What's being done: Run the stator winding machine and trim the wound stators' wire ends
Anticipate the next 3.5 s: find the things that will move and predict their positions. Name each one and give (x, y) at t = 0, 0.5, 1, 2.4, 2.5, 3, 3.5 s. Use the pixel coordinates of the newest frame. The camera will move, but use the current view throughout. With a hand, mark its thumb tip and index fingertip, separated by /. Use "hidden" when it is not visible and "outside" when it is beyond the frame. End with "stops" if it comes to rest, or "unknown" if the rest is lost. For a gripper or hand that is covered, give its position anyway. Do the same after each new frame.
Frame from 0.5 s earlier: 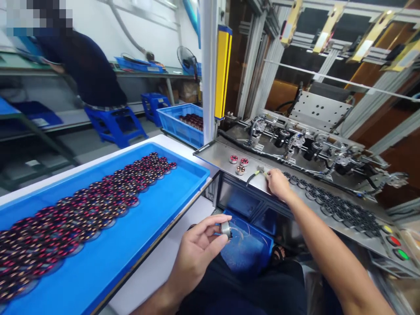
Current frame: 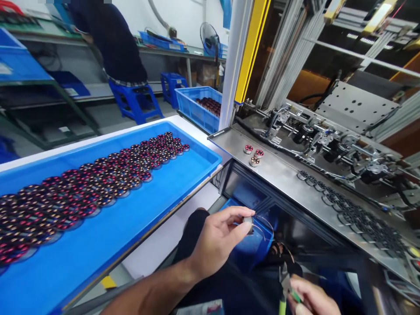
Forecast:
copper-wound stator: (247, 225) (259, 231) (268, 242) (275, 251) (275, 251) (276, 260) (276, 261)
green and black wire cutters: (286, 289) (285, 289) (285, 289) (287, 288) (288, 290) (291, 292) (287, 270)
left hand: (250, 224)/(253, 216) (264, 242)/(263, 221) (271, 253)/(274, 230) (270, 259)/(283, 250) (269, 259)/(282, 250) (267, 267)/(283, 258) (267, 269)/(284, 262)

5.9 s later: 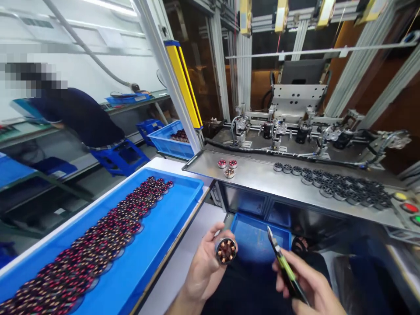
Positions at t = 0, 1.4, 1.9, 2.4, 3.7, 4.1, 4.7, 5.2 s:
copper-wound stator: (226, 251) (141, 219) (144, 219) (148, 219) stops
red-wound stator: (222, 164) (222, 164) (222, 164) (221, 177) (252, 253) (263, 266) (263, 254) (262, 249)
green and black wire cutters: (282, 261) (260, 170) stops
left hand: (216, 261)/(221, 226) (150, 217)/(146, 214) (215, 164)/(214, 160) (228, 183)/(219, 161) (257, 275)/(248, 227) (268, 290)/(259, 234) (264, 269)/(265, 242) (268, 278)/(267, 235)

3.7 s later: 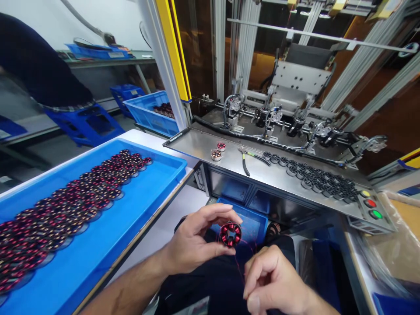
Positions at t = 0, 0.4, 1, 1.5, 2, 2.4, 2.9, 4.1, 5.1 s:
red-wound stator: (230, 234) (239, 247) (241, 236) (240, 231) (239, 243) (238, 242) (236, 239) (237, 246) (245, 257)
left hand: (233, 255)/(230, 209) (241, 268)/(240, 217) (240, 250)/(244, 225) (243, 258)/(247, 218) (240, 251)/(246, 231) (243, 251)/(245, 228) (242, 250)/(244, 227) (243, 267)/(247, 236) (253, 283)/(256, 251)
right hand: outside/(248, 296) (252, 242)/(256, 258) (251, 261)/(257, 252) (256, 240)/(256, 250) (252, 247)/(253, 247) (257, 246)/(258, 238) (257, 232)/(254, 233) (254, 254)/(253, 249) (249, 299)/(247, 269)

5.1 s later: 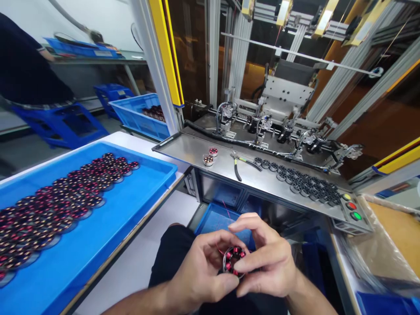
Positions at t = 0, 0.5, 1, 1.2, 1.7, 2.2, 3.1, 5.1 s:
red-wound stator: (234, 262) (236, 257) (238, 247) (238, 248) (243, 249) (240, 242) (242, 252) hidden
left hand: (242, 286)/(245, 255) (245, 281)/(237, 243) (251, 304)/(239, 226) (235, 267)/(246, 242) (215, 283)/(222, 246) (240, 270)/(241, 237) (247, 271)/(241, 240) (207, 264)/(225, 230)
right hand: (237, 302)/(235, 272) (256, 269)/(251, 269) (258, 250)/(251, 257) (256, 249)/(251, 258) (258, 245)/(255, 257) (258, 246)/(253, 259) (247, 237)/(246, 255) unknown

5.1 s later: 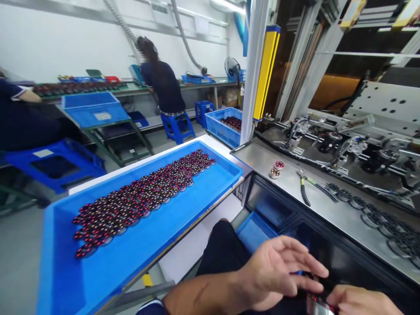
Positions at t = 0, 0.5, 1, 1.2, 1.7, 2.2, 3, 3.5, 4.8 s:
red-wound stator: hidden (316, 295) (325, 303) (340, 302) (347, 303) (352, 298) (365, 312) (345, 302) (312, 304)
left hand: (301, 302)/(309, 267) outside/(302, 268) outside/(337, 313) (314, 314)/(314, 266) outside/(345, 286) (341, 314)/(338, 283) outside/(343, 267) outside/(354, 294) (303, 313)/(327, 300)

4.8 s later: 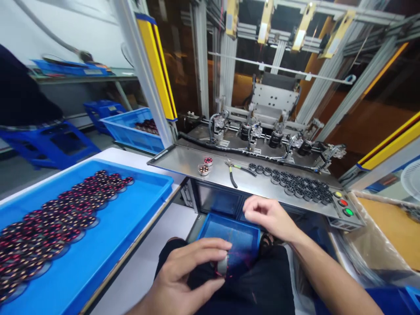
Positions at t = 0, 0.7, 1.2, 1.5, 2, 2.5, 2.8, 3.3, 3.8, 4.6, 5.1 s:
red-wound stator: (222, 264) (194, 241) (208, 232) (217, 233) (220, 238) (219, 242) (219, 243) (221, 247) (225, 249) (221, 242) (222, 246)
green and black wire cutters: (236, 169) (239, 169) (247, 267) (244, 265) (242, 269) (241, 272) (240, 273) (243, 272) (241, 269) (257, 275) (248, 278)
left hand: (219, 276)/(228, 255) (191, 244)/(198, 228) (204, 231)/(209, 223) (219, 244)/(219, 223) (224, 248)/(224, 227) (217, 248)/(219, 235) (217, 250)/(221, 239) (219, 253)/(224, 242) (221, 258)/(226, 247) (216, 255)/(226, 237) (215, 253)/(222, 242)
right hand: (240, 210)/(244, 213) (237, 169)/(239, 166) (245, 285)/(241, 253) (245, 281)/(236, 248) (243, 287)/(234, 251) (246, 289)/(234, 252) (247, 290)/(234, 253) (247, 287)/(235, 253) (247, 287)/(236, 251) (266, 314)/(255, 262) outside/(237, 264)

